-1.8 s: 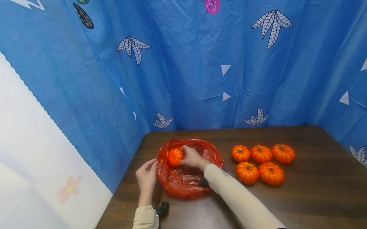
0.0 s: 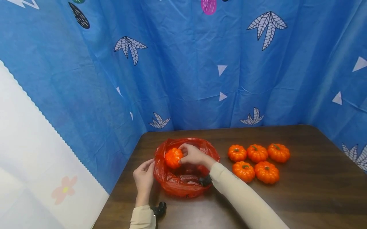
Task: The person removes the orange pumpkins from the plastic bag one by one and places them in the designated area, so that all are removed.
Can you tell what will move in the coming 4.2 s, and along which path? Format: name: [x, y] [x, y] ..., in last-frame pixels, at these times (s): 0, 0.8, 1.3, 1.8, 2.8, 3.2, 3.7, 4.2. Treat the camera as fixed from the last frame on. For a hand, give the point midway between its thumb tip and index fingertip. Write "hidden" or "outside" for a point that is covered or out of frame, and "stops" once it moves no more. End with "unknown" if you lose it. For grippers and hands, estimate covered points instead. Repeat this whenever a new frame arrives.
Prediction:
small orange pumpkin: [174, 158] [173, 154] [176, 149] [183, 150] [190, 159] [192, 160] [197, 163] [201, 163]
right hand: [177, 157] [177, 153] [180, 148] [187, 151] [194, 158] [196, 158] [199, 161] [201, 160]

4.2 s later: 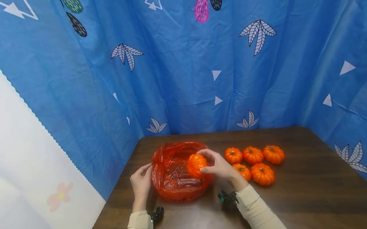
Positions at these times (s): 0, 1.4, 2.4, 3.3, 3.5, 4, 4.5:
small orange pumpkin: [197, 165] [210, 160] [217, 156] [225, 156] [227, 156] [230, 161] [237, 159]
right hand: [197, 163] [208, 158] [215, 154] [223, 154] [225, 156] [229, 159] [236, 160]

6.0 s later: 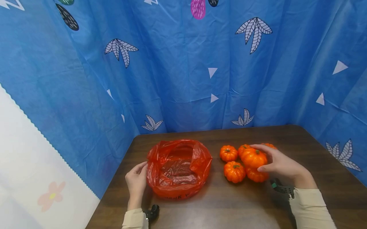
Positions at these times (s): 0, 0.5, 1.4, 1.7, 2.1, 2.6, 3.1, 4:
small orange pumpkin: [254, 158] [262, 159] [277, 160] [282, 161] [284, 165] [284, 170] [281, 170] hidden
right hand: [254, 159] [263, 160] [280, 160] [284, 161] [288, 165] [288, 170] [285, 169] unknown

